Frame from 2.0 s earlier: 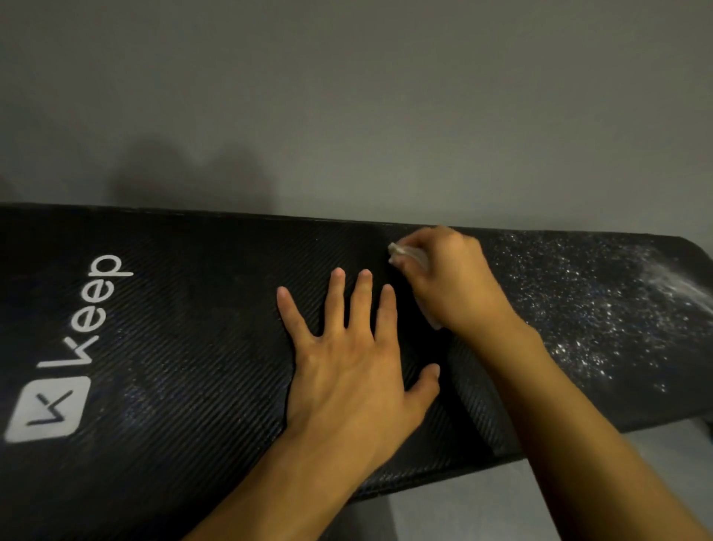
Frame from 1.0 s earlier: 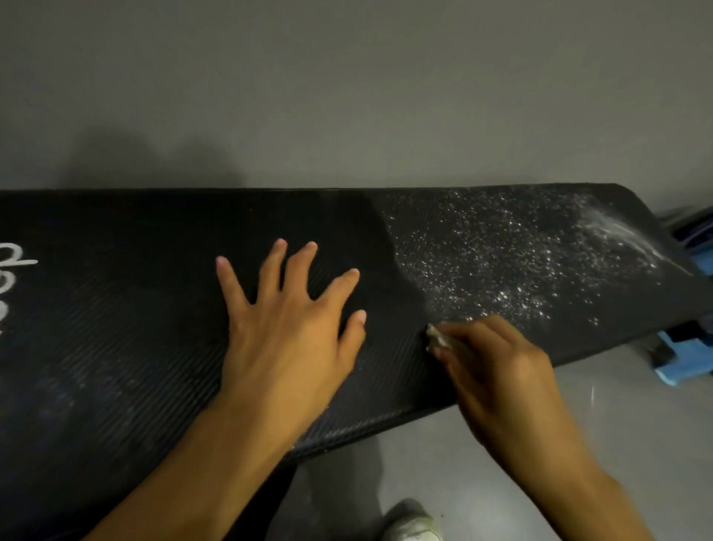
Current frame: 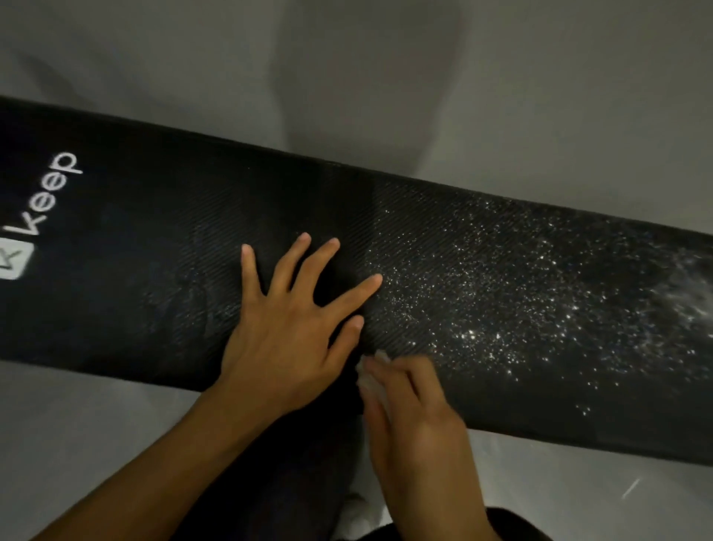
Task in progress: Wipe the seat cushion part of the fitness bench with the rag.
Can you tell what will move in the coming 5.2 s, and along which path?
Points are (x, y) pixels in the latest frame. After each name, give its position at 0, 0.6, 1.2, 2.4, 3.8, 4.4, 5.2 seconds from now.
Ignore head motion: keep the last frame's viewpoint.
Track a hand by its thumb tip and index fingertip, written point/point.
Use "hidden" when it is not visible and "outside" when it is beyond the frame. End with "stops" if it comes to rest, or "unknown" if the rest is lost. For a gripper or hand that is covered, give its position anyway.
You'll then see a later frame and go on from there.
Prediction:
small white rag: (372, 375) (381, 344) (371, 359) (368, 304) (364, 216) (395, 181) (373, 330)
left hand: (358, 317)/(371, 274) (354, 315)/(372, 272) (345, 310)/(349, 261) (343, 311)/(342, 260) (344, 312)/(336, 257) (343, 311)/(337, 255) (338, 303)/(346, 263)
right hand: (367, 386)/(363, 363) (370, 344)/(374, 325) (356, 359)/(360, 340) (353, 298)/(358, 284) (356, 217)/(361, 205) (385, 182)/(397, 177) (358, 329)/(370, 314)

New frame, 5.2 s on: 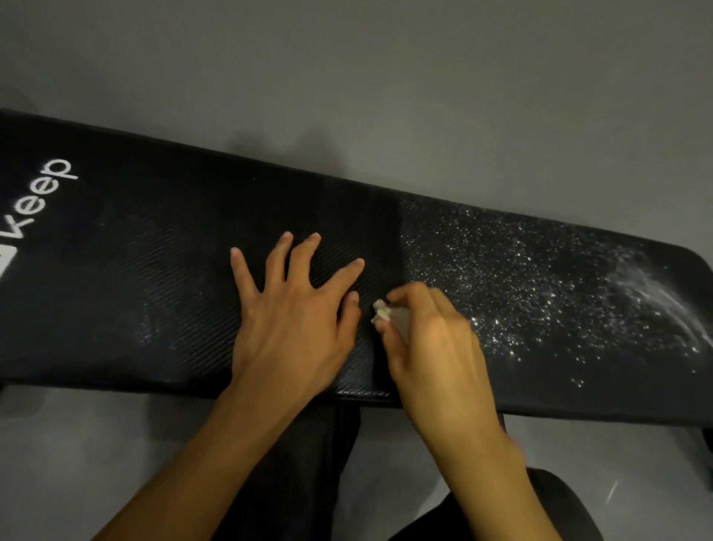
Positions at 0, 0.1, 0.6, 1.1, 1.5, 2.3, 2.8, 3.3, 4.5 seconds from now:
small white rag: (391, 317) (384, 339) (429, 385) (432, 344) (427, 343) (429, 349) (439, 310) (423, 259) (402, 238)
left hand: (353, 295)/(354, 262) (356, 294)/(356, 264) (365, 309)/(366, 284) (395, 313)/(398, 266) (394, 317)/(394, 270) (395, 317)/(393, 273) (395, 316)/(394, 271) (395, 316)/(393, 268) (392, 319)/(372, 268)
right hand: (377, 316)/(386, 302) (368, 340)/(377, 334) (412, 385)/(410, 370) (420, 347)/(420, 333) (417, 347)/(418, 331) (418, 350)/(417, 338) (429, 308)/(428, 297) (416, 256)/(420, 245) (399, 234)/(399, 225)

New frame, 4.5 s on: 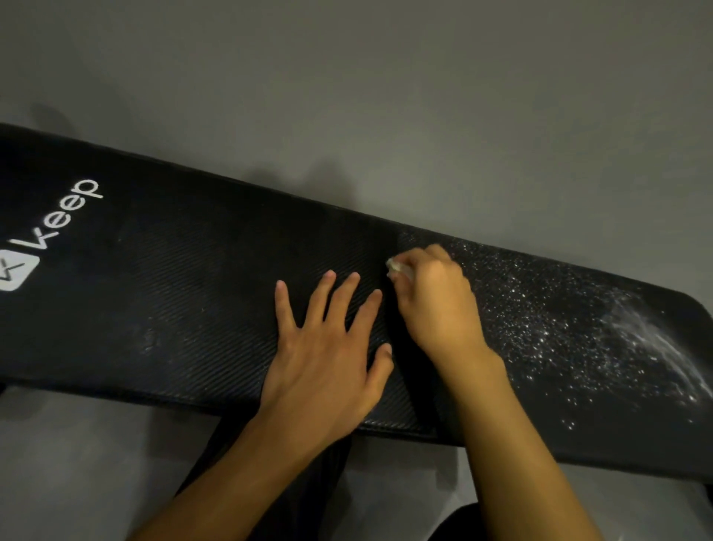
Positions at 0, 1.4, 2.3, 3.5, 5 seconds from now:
small white rag: (399, 269) (403, 372) (463, 429) (473, 349) (453, 312)
left hand: (384, 347)/(368, 295) (372, 337)/(379, 299) (421, 360)/(428, 319) (426, 361)/(432, 320) (420, 362)/(414, 317)
right hand: (395, 265)/(397, 256) (394, 373)/(393, 363) (448, 426)/(445, 407) (461, 349)/(473, 327) (447, 297)/(453, 295)

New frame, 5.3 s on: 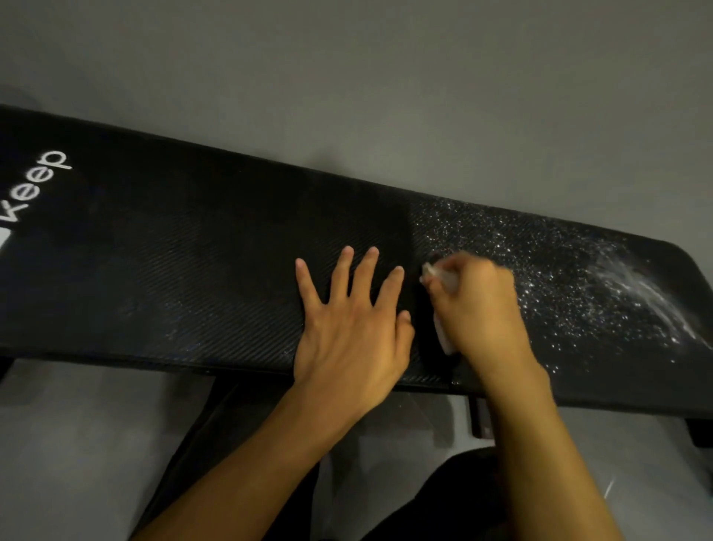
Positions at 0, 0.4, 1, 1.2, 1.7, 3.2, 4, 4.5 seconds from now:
small white rag: (441, 283) (433, 268) (427, 215) (437, 249) (425, 216) (487, 347) (494, 348) (479, 311)
left hand: (401, 313)/(391, 271) (403, 315)/(389, 273) (423, 279)/(417, 231) (419, 282)/(411, 235) (421, 278)/(413, 233) (435, 289)/(437, 259) stops
right hand: (427, 269)/(433, 263) (423, 256)/(429, 251) (422, 212)/(428, 209) (427, 239)/(428, 234) (424, 214)/(424, 210) (471, 346)/(468, 333) (477, 346)/(473, 333) (470, 306)/(468, 297)

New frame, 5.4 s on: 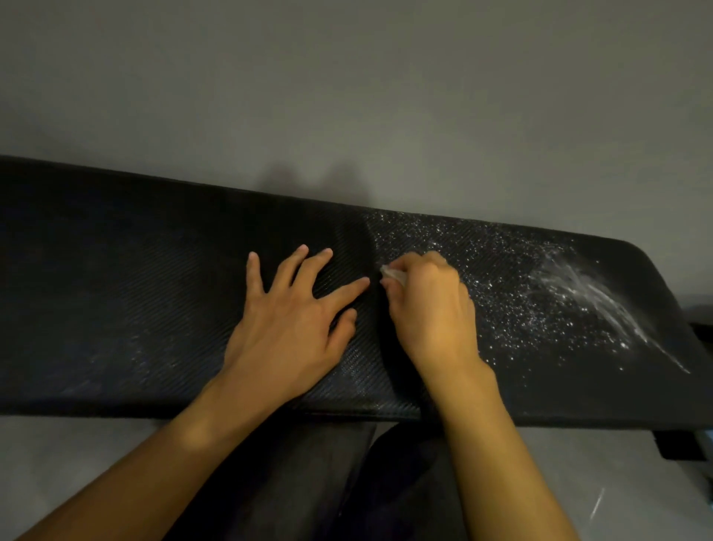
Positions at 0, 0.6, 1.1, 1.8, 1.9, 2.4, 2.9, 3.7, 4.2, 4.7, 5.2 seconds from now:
small white rag: (393, 274) (394, 304) (389, 244) (387, 224) (380, 207) (353, 263) (397, 358) (451, 343) (438, 361) (446, 331) (432, 291)
left hand: (353, 310)/(361, 276) (354, 311)/(355, 268) (352, 310)/(350, 269) (352, 311)/(348, 269) (351, 312)/(347, 270) (332, 305)/(334, 268) (333, 305)/(342, 273) (401, 343)/(401, 301) (401, 344)/(399, 300) (401, 344)/(399, 300) (402, 344)/(393, 298)
right hand: (387, 271)/(389, 262) (375, 291)/(378, 282) (379, 238)/(385, 234) (378, 218)/(384, 215) (371, 208)/(377, 203) (343, 256)/(345, 256) (383, 356)/(380, 344) (439, 342)/(439, 328) (425, 357)/(423, 346) (437, 326)/(437, 318) (425, 289)/(424, 279)

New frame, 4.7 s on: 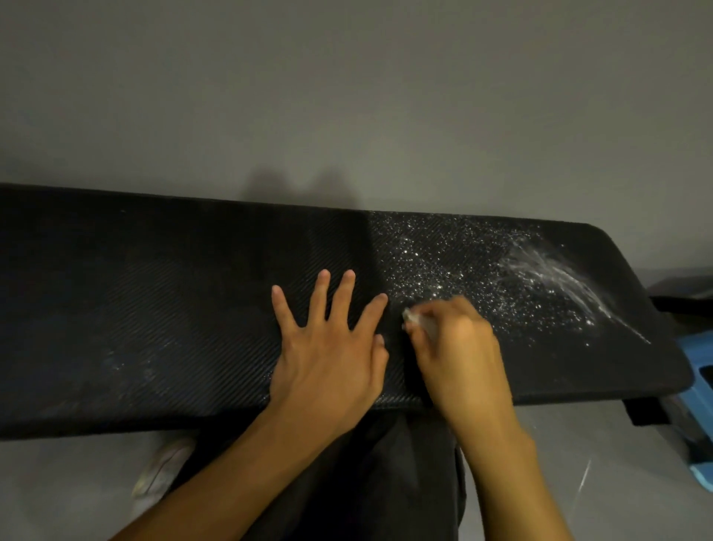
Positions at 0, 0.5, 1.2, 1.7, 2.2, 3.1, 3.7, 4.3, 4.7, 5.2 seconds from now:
small white rag: (419, 321) (404, 284) (402, 267) (390, 277) (403, 279) (389, 219) (376, 253) (403, 315) (440, 385) (476, 357)
left hand: (377, 337)/(373, 296) (377, 338)/(368, 294) (378, 336)/(367, 291) (377, 337)/(363, 291) (376, 339)/(359, 293) (377, 338)/(358, 294) (378, 340)/(360, 294) (377, 338)/(365, 296) (387, 341)/(393, 300) (417, 351)/(414, 308)
right hand: (410, 318)/(409, 310) (397, 283)/(396, 274) (399, 262)/(406, 258) (386, 269)/(385, 263) (393, 271)/(396, 263) (386, 215)/(391, 211) (366, 250)/(367, 244) (394, 314)/(392, 304) (424, 385)/(422, 372) (465, 357)/(464, 344)

